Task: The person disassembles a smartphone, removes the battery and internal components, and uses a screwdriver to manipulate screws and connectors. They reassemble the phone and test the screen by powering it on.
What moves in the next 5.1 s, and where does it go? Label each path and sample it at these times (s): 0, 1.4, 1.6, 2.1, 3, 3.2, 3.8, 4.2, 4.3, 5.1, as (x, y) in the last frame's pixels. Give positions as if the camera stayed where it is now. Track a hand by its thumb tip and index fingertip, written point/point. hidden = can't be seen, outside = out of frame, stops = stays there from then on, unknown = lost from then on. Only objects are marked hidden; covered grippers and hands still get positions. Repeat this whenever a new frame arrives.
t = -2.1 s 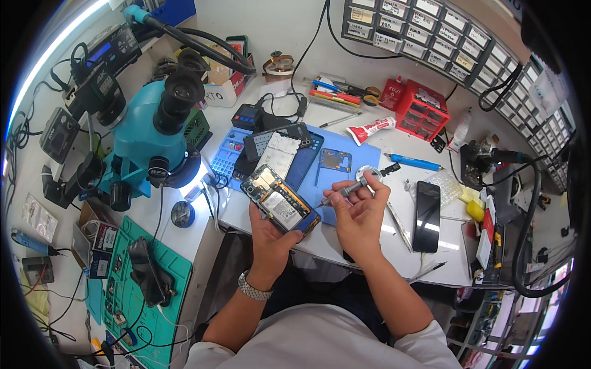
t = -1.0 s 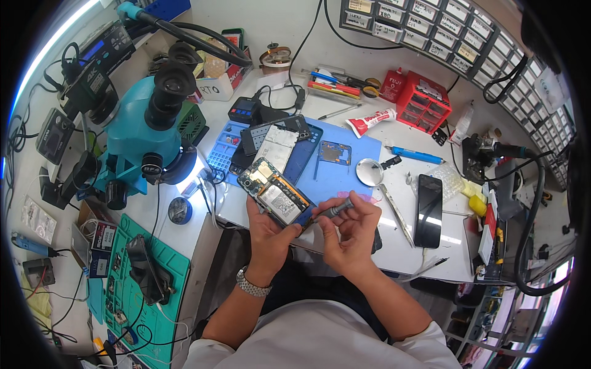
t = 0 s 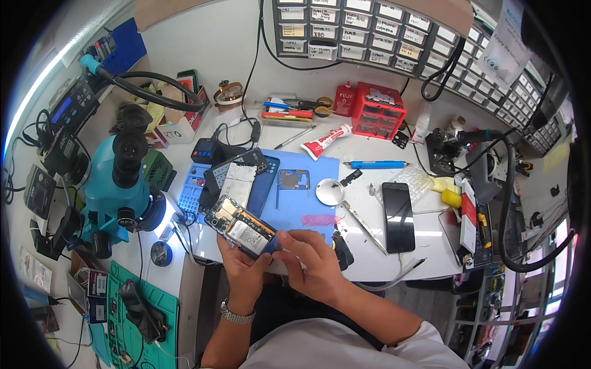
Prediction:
opened blue smartphone with exposed battery: (245, 230) (247, 231) (247, 232) (243, 237) (237, 243) (237, 244) (234, 234) (253, 218) (262, 222) (258, 236)
gray precision screwdriver: (281, 247) (313, 232) (314, 220) (302, 245) (297, 255) (296, 256) (296, 248) (304, 243) (314, 235) (320, 241)
left hand: (269, 255)/(231, 219) (270, 256)/(232, 221) (270, 254)/(233, 219) (274, 251)/(239, 223) (269, 254)/(240, 235) (269, 254)/(239, 235) (243, 238)/(235, 218) (226, 228)/(251, 204) (242, 226)/(251, 201) (235, 235)/(279, 202)
right hand: (289, 250)/(283, 237) (305, 239)/(317, 221) (304, 235)/(298, 224) (284, 252)/(284, 249) (280, 265)/(279, 265) (277, 264)/(278, 267) (269, 277)/(276, 243) (292, 247)/(286, 235) (293, 247)/(294, 234) (292, 254)/(298, 231)

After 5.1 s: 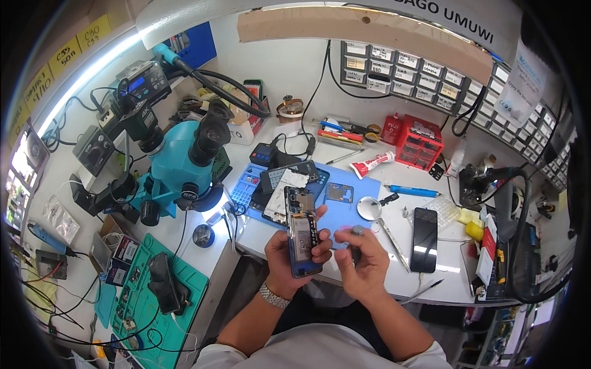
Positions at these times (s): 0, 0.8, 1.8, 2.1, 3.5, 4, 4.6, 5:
opened blue smartphone with exposed battery: (302, 232) (323, 267) (316, 275) (312, 273) (299, 263) (303, 263) (319, 265) (312, 266)
gray precision screwdriver: (356, 243) (347, 236) (341, 249) (343, 250) (342, 180) (369, 183) (365, 220) (381, 215)
blue motherboard cover frame: (340, 193) (340, 193) (340, 193) (340, 193) (336, 188) (353, 202) (328, 229) (355, 230)
left hand: (283, 227)/(325, 208) (305, 258)/(321, 250) (311, 269)/(312, 266) (307, 265)/(309, 263) (287, 257)/(295, 244) (288, 263)/(300, 244) (304, 259)/(318, 246) (308, 256)/(312, 246)
right hand: (330, 250)/(339, 232) (334, 246)/(334, 241) (322, 261)/(325, 253) (323, 252)/(326, 240) (327, 184)/(351, 180) (361, 187)/(369, 189) (346, 221)/(346, 219) (368, 226)/(378, 222)

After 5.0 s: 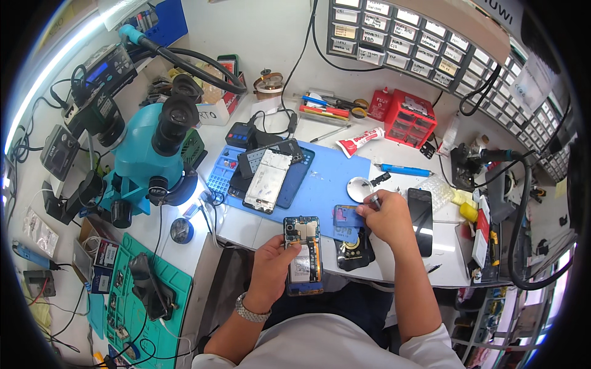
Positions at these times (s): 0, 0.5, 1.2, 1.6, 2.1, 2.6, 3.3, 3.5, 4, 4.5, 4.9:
gray precision screwdriver: (374, 196) (343, 157) (313, 163) (319, 161) (324, 210) (324, 211) (323, 212) (321, 215) (302, 225) (308, 225) (299, 221)
right hand: (361, 209)/(370, 205) (332, 156)/(340, 142) (306, 169)/(314, 148) (309, 167)/(325, 143) (311, 212)/(336, 192) (311, 215)/(334, 195) (310, 217)/(334, 196) (307, 224)/(331, 197) (307, 228)/(304, 218) (306, 231)/(310, 216) (297, 232)/(306, 220)

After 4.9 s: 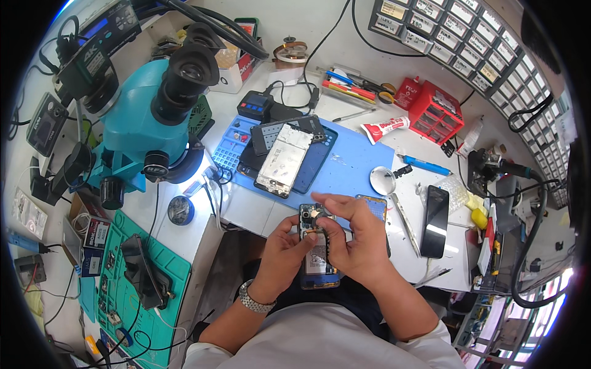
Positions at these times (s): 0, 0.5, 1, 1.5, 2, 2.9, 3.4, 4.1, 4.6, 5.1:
opened blue smartphone with exposed battery: (319, 247) (319, 247) (319, 247) (318, 247) (318, 247) (316, 247) (319, 249) (317, 250) (322, 251) (336, 250)
gray precision screwdriver: (320, 211) (321, 211) (328, 214) (324, 214) (328, 211) (388, 213) (383, 210) (381, 212) (375, 207) (360, 214)
blue motherboard cover frame: (372, 208) (372, 208) (372, 208) (372, 208) (372, 208) (369, 209) (369, 208) (364, 213) (364, 214) (342, 219)
left hand: (315, 236)/(311, 218) (315, 238)/(310, 219) (314, 237)/(309, 218) (315, 237)/(311, 218) (315, 238)/(309, 218) (312, 240)/(308, 221) (314, 241)/(312, 224) (311, 240)/(310, 222) (307, 252)/(315, 224) (318, 239)/(332, 218)
right hand: (316, 223)/(330, 212) (323, 219)/(330, 199) (324, 221)/(334, 205) (327, 221)/(329, 214) (322, 223)/(335, 200) (376, 231)/(390, 206) (367, 241)/(383, 200) (366, 232)/(380, 203) (371, 226)/(376, 202) (354, 232)/(353, 203)

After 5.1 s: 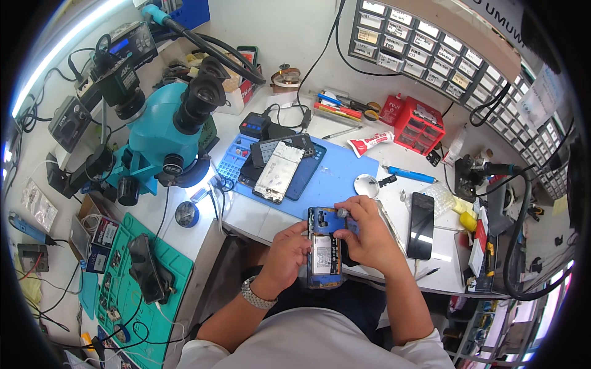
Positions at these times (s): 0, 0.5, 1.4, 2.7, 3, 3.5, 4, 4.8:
opened blue smartphone with exposed battery: (325, 250) (324, 250) (321, 254) (309, 245) (310, 240) (306, 239) (292, 235) (286, 233)
gray precision screwdriver: (345, 217) (341, 218) (353, 215) (350, 229) (346, 230) (344, 236) (325, 244) (327, 247)
blue motherboard cover frame: (328, 220) (325, 222) (323, 226) (306, 216) (305, 211) (301, 210) (288, 208) (284, 210)
left hand: (308, 239)/(321, 222) (307, 228)/(322, 222) (307, 228)/(318, 229) (292, 221)/(303, 221) (287, 217)/(299, 215) (284, 218)/(295, 216) (296, 225)/(292, 218) (300, 231)/(283, 209)
right hand: (341, 234)/(338, 207) (337, 235)/(334, 209) (340, 219)/(345, 214) (329, 237)/(331, 227) (325, 243)/(325, 235) (323, 244)/(324, 236) (307, 257)/(314, 248) (308, 259)/(314, 256)

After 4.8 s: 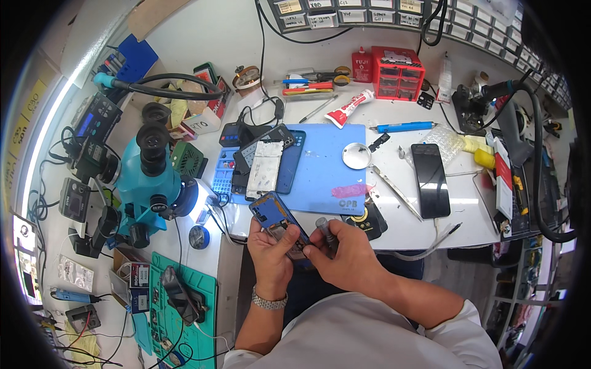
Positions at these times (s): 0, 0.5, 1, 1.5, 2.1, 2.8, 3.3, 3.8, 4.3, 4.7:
opened blue smartphone with exposed battery: (282, 231) (283, 230) (290, 235) (304, 238) (308, 236) (325, 250) (322, 247) stops
gray precision screwdriver: (328, 233) (329, 233) (330, 235) (346, 206) (344, 214) (341, 201) (336, 171) (317, 186) (301, 195) (298, 191)
blue motherboard cover frame: (269, 210) (270, 210) (276, 212) (295, 213) (297, 207) (326, 224) (321, 219) stops
left hand: (294, 225)/(275, 208) (301, 226)/(276, 211) (304, 230)/(280, 211) (312, 228)/(297, 212) (284, 220)/(295, 209) (310, 231)/(322, 223) (307, 223)/(318, 222) stops
right hand: (309, 250)/(318, 245) (309, 246)/(320, 243) (312, 245)/(321, 242) (323, 220)/(325, 209) (325, 229)/(326, 222) (323, 213)/(330, 214) (321, 178)/(327, 153) (309, 196)/(323, 167) (306, 200)/(301, 184) (303, 197)/(299, 180)

